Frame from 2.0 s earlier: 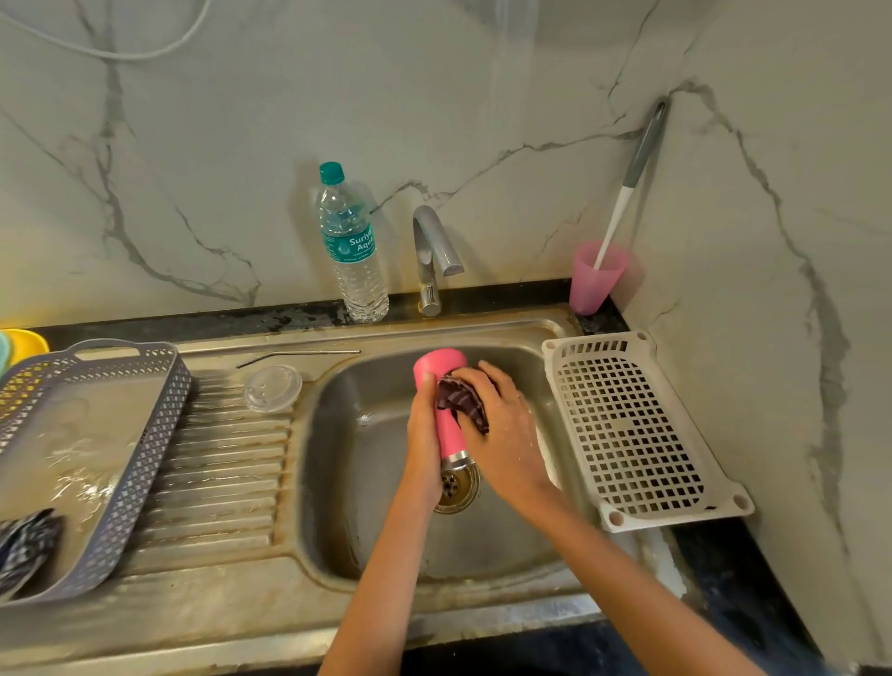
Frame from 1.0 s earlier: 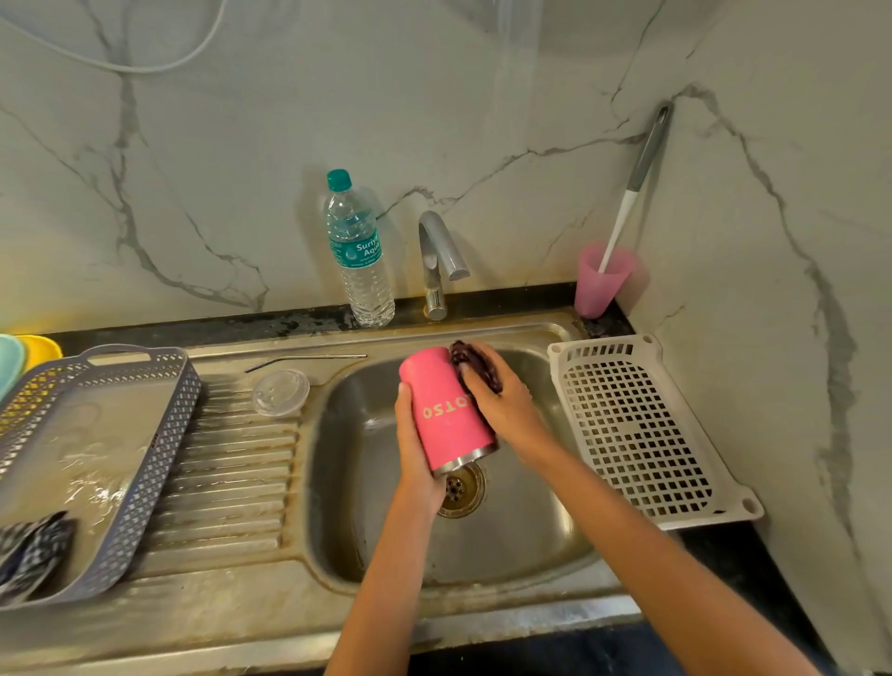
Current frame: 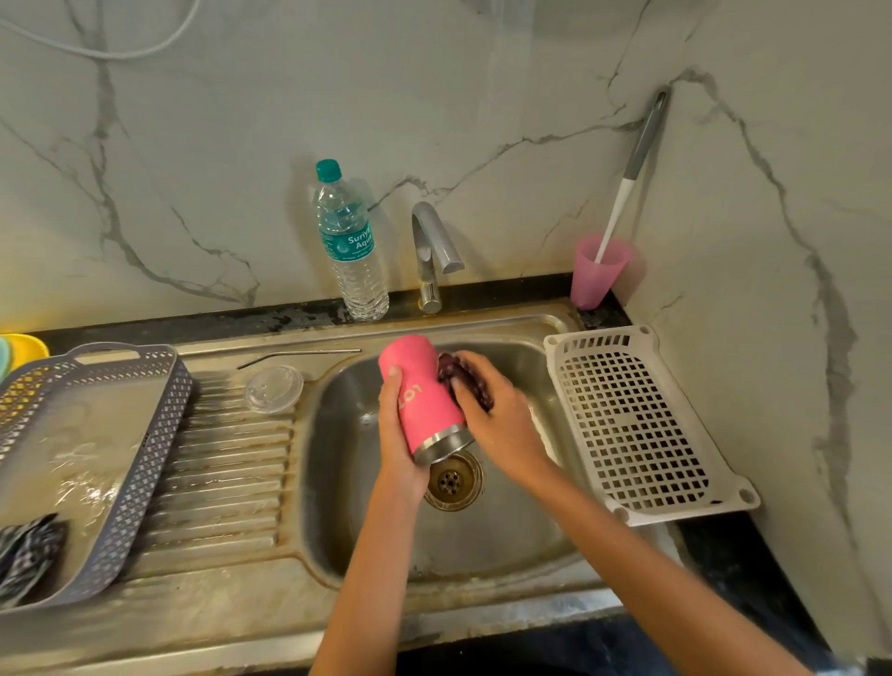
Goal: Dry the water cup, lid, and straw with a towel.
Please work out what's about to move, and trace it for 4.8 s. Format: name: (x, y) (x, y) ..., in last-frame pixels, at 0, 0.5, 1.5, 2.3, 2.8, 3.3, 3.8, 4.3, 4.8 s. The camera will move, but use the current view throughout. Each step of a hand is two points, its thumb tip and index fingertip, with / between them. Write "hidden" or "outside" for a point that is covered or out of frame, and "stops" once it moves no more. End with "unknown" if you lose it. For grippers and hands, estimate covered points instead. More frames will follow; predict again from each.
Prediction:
pink cartoon water cup: (424, 399) (427, 410) (440, 410) (444, 403) (438, 400) (443, 418) (426, 393) (408, 396) (404, 408)
maroon plaid towel: (464, 378) (435, 391) (465, 368) (488, 380) (469, 384) (456, 391) (477, 384) (452, 376) (434, 388)
left hand: (412, 367)/(435, 372) (418, 381)/(452, 383) (430, 389)/(451, 391) (474, 431)/(433, 365) (469, 433)/(438, 362) (468, 421)/(444, 371) (459, 419)/(408, 356) (429, 404)/(406, 367) (396, 378)/(419, 381)
right hand: (453, 380)/(449, 351) (434, 403)/(428, 362) (451, 370)/(454, 341) (473, 353)/(472, 337) (467, 395)/(451, 354) (455, 413)/(444, 366) (460, 357)/(451, 356) (436, 360)/(431, 340) (424, 388)/(412, 357)

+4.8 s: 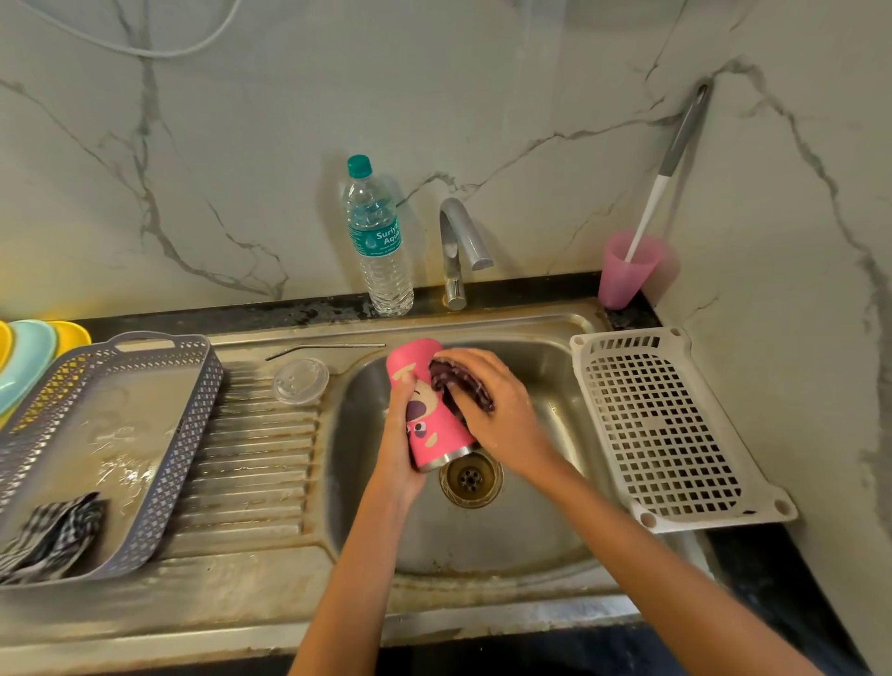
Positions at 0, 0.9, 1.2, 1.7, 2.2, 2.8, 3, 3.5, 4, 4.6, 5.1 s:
pink cartoon water cup: (429, 404) (260, 433) (241, 441) stops
maroon plaid towel: (460, 385) (454, 422) (449, 420) (450, 425) (457, 420) (457, 419) (447, 423) (423, 446) (416, 438) (448, 415) (450, 444)
clear plastic cup lid: (301, 379) (301, 379) (301, 379) (301, 379) (305, 371) (399, 429) (398, 459) (402, 430) (413, 458) (418, 441) (407, 424)
left hand: (422, 374)/(444, 378) (299, 426)/(229, 410) (280, 436)/(200, 422) (348, 390)/(304, 359) (336, 367)/(283, 365) (378, 396)/(397, 412) (405, 409)/(411, 425) (381, 397)/(418, 410) (411, 408)/(437, 422) (398, 408)/(421, 419) (372, 403)/(416, 398)
right hand: (450, 385)/(439, 354) (435, 401)/(433, 391) (432, 398)/(432, 384) (432, 401)/(435, 388) (441, 398)/(442, 385) (447, 397)/(447, 382) (438, 419)/(433, 393) (426, 461)/(409, 423) (431, 452)/(410, 414) (442, 412)/(439, 395) (439, 441)/(438, 435)

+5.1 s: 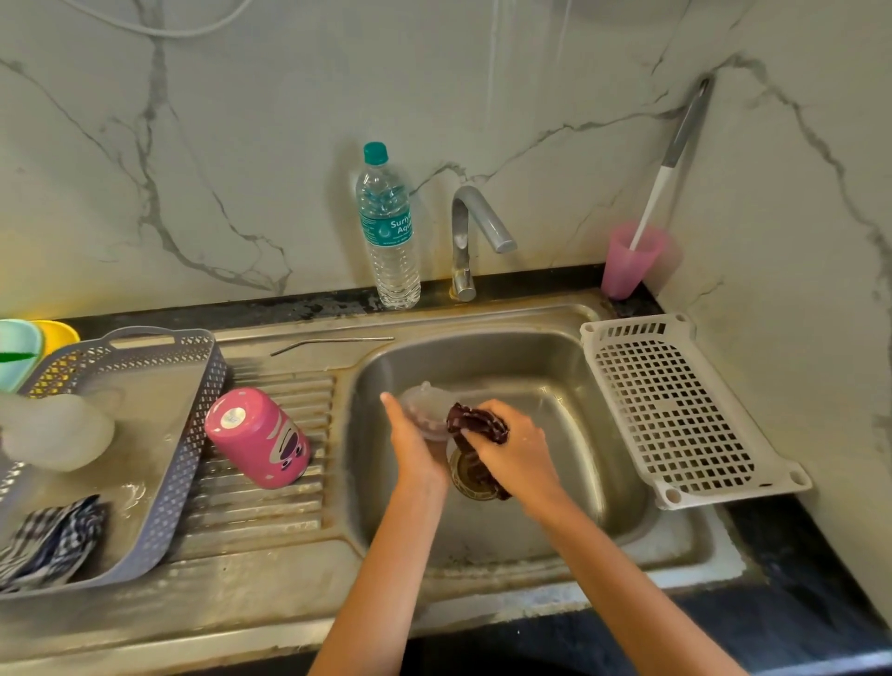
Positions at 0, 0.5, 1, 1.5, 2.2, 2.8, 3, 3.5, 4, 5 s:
maroon plaid towel: (477, 428) (444, 430) (473, 434) (474, 418) (485, 436) (475, 434) (461, 423) (490, 451) (477, 431) (472, 449)
clear plastic cup lid: (428, 411) (427, 415) (432, 424) (442, 423) (423, 421) (438, 427) (445, 430) (458, 434) (427, 419) (431, 429)
left hand: (392, 391)/(435, 386) (417, 404)/(439, 405) (408, 407)/(435, 403) (422, 400)/(451, 402) (397, 408)/(420, 403) (432, 384)/(461, 405) (443, 388)/(476, 398) (470, 401)/(481, 386) (439, 390)/(451, 370) (440, 401)/(456, 386)
right hand: (465, 425)/(464, 419) (465, 434)/(428, 407) (485, 448)/(454, 412) (485, 437)/(460, 403) (462, 411)/(468, 406) (466, 446)/(453, 415) (485, 448)/(460, 418) (461, 451)/(449, 443) (459, 402)/(448, 401) (440, 436)/(438, 426)

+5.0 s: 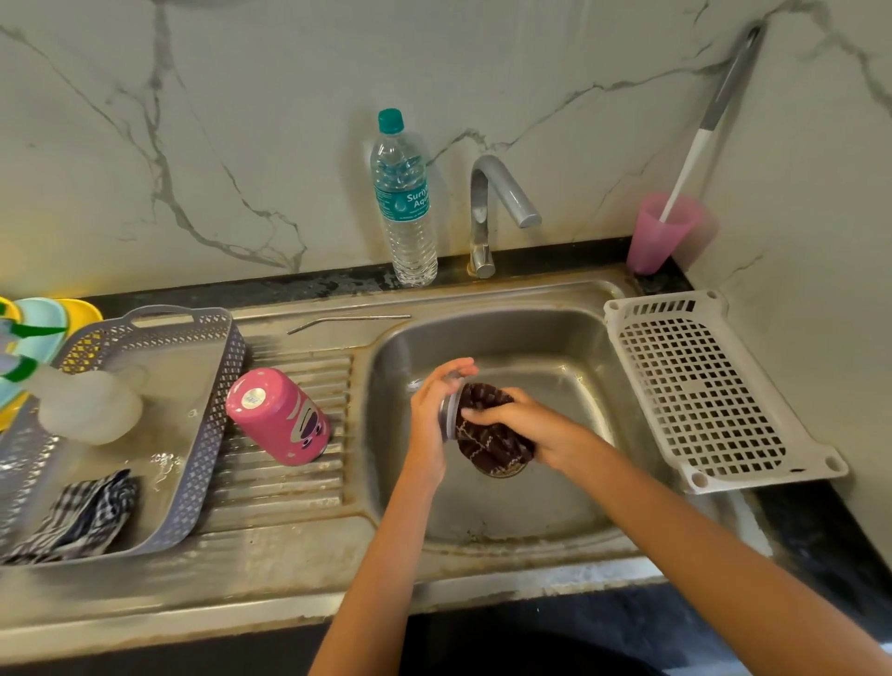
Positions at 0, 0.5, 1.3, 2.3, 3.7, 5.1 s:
maroon plaid towel: (492, 431) (492, 397) (490, 392) (483, 351) (481, 373) (485, 383)
clear plastic cup lid: (452, 413) (342, 338) (308, 356) stops
bent metal straw: (348, 319) (348, 319) (359, 315) (419, 319) (456, 395) (470, 408)
left hand: (459, 382)/(475, 367) (378, 328)/(356, 320) (322, 324)/(315, 315) (399, 330)/(404, 330) (436, 412)/(456, 427) (454, 342)/(464, 334)
right hand: (460, 418)/(457, 407) (480, 377)/(474, 381) (479, 368)/(476, 373) (470, 355)/(471, 327) (494, 393)/(469, 351) (458, 384)/(464, 366)

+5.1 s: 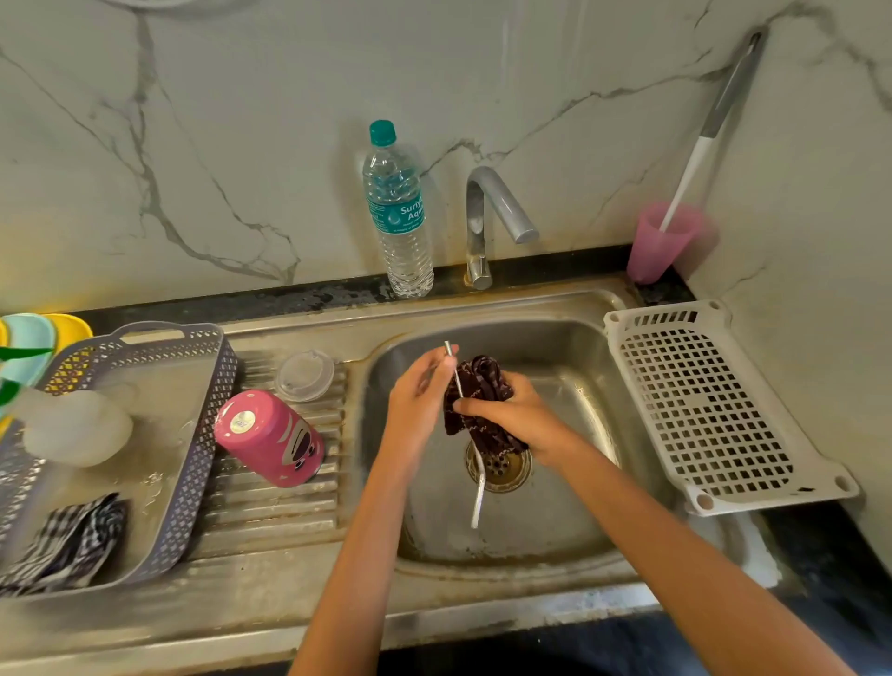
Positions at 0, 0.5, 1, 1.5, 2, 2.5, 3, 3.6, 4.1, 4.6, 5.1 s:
maroon plaid towel: (482, 401) (483, 411) (509, 425) (489, 431) (506, 410) (506, 404) (509, 411) (569, 386) (632, 350) (593, 365) (577, 372)
bent metal straw: (467, 432) (441, 379) (419, 381) (416, 373) (312, 301) (298, 334) (307, 334) stops
left hand: (450, 360)/(460, 352) (420, 333)/(420, 324) (377, 335)/(369, 331) (377, 330)/(367, 327) (369, 295)/(377, 292) (357, 333)/(362, 328) (472, 372)/(483, 388) (560, 374)/(542, 363) (582, 328)/(607, 326) (589, 346)/(584, 359) (572, 323)/(574, 320)
right hand: (454, 403)/(460, 383) (462, 433)/(463, 415) (493, 436)/(503, 423) (494, 444)/(496, 428) (490, 424)/(502, 409) (486, 411)/(499, 393) (500, 387)/(498, 381) (584, 361)/(588, 351) (643, 361)/(647, 323) (627, 312)/(619, 313) (637, 316)/(594, 355)

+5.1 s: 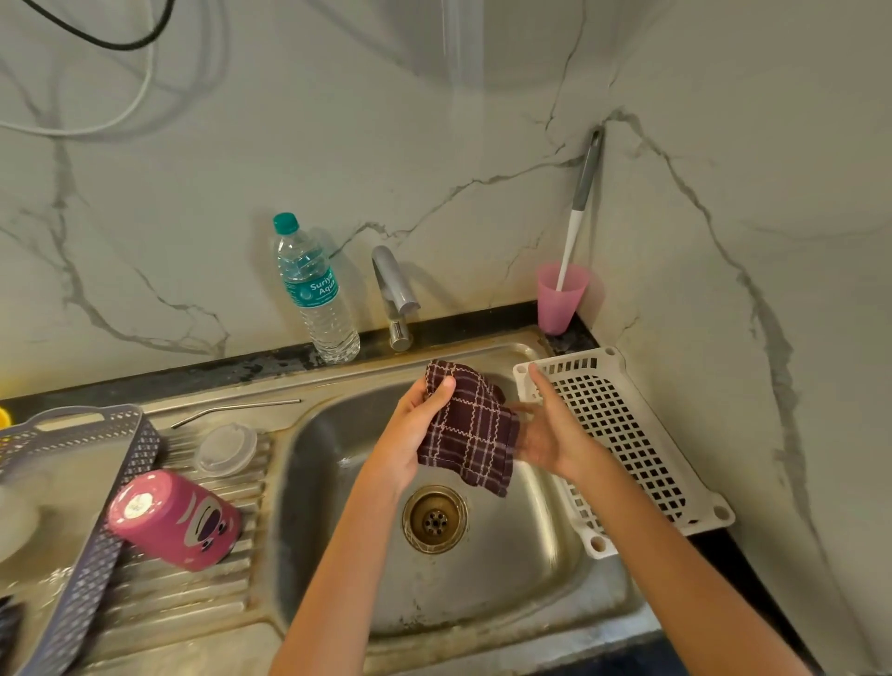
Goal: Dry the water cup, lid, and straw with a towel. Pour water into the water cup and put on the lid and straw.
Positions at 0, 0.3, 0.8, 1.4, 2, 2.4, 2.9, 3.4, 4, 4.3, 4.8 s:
maroon plaid towel: (468, 426) (468, 419) (474, 409) (550, 394) (585, 393) (582, 395) (595, 396) stops
clear water bottle with teal label and cap: (314, 290) (314, 290) (314, 290) (314, 290) (314, 290) (314, 290) (314, 290) (314, 290) (310, 298) (314, 353) (342, 448)
left hand: (457, 382)/(464, 378) (460, 389)/(461, 379) (461, 400)/(451, 382) (533, 383)/(522, 367) (573, 384)/(544, 372) (556, 396)/(559, 394) (453, 429)/(462, 423) (329, 346)/(280, 329) (342, 308)/(305, 284) (358, 372)/(316, 341) (382, 464)/(345, 419)
right hand: (522, 370)/(496, 407) (484, 400)/(503, 364) (503, 410)/(507, 386) (563, 364)/(584, 352) (602, 369)/(612, 358) (600, 395)/(602, 388) (519, 382)/(515, 379) (337, 301)/(333, 287) (315, 256)/(324, 238) (270, 289)/(293, 268) (331, 379)/(302, 384)

